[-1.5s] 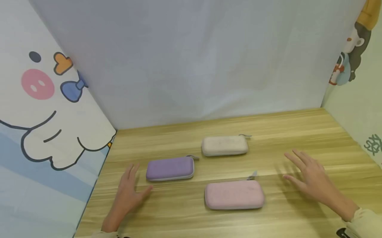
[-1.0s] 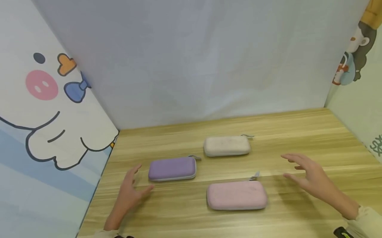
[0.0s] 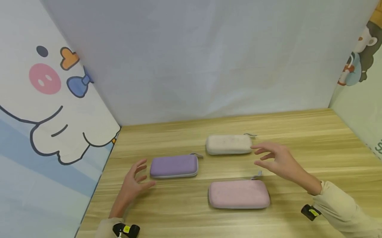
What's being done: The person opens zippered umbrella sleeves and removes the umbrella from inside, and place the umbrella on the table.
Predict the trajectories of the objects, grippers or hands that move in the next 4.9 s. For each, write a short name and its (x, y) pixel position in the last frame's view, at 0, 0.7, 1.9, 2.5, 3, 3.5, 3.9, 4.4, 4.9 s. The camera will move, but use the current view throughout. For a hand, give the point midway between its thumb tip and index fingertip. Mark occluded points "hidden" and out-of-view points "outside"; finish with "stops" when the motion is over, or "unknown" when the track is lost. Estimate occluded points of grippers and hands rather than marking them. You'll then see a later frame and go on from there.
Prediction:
right hand: (246, 153) (225, 150) (201, 151) (194, 152) (192, 151) (191, 151) (193, 153) stops

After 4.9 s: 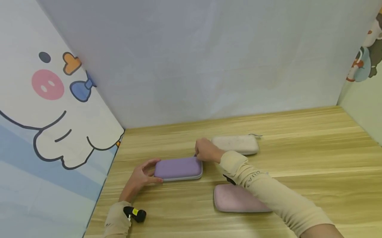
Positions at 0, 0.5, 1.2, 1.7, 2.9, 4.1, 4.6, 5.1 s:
right hand: (198, 154) (201, 154) (202, 156) (203, 156) (205, 161) (207, 164) (206, 167) (204, 170)

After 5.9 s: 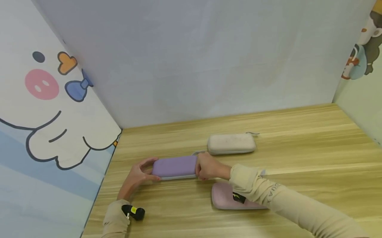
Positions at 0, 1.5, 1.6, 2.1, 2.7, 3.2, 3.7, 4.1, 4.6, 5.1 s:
right hand: (198, 172) (193, 175) (192, 175) (189, 176) (187, 176) (185, 176) (182, 176) (181, 176) (179, 177) (177, 177)

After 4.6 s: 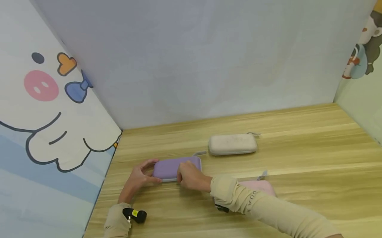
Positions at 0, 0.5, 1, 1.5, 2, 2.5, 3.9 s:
right hand: (180, 178) (179, 178) (178, 178) (177, 179) (175, 179) (173, 180) (169, 181)

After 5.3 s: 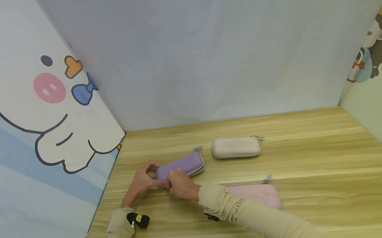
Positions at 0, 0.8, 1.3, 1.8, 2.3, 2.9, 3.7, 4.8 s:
purple zippered case: (180, 168) (179, 166) (178, 164) (176, 163) (176, 165) (176, 165) (173, 166) (170, 168)
left hand: (163, 171) (165, 173) (166, 172) (168, 169) (166, 166) (173, 167) (171, 165) (174, 168)
right hand: (171, 185) (173, 185) (174, 187) (176, 186) (176, 184) (177, 185) (180, 185) (182, 185)

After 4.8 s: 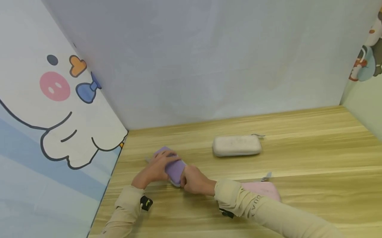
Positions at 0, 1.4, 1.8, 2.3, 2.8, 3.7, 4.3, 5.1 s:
left hand: (175, 165) (175, 165) (175, 165) (175, 165) (174, 165) (159, 168) stops
right hand: (183, 182) (182, 182) (182, 181) (181, 182) (180, 182) (182, 181) (180, 180) (175, 180)

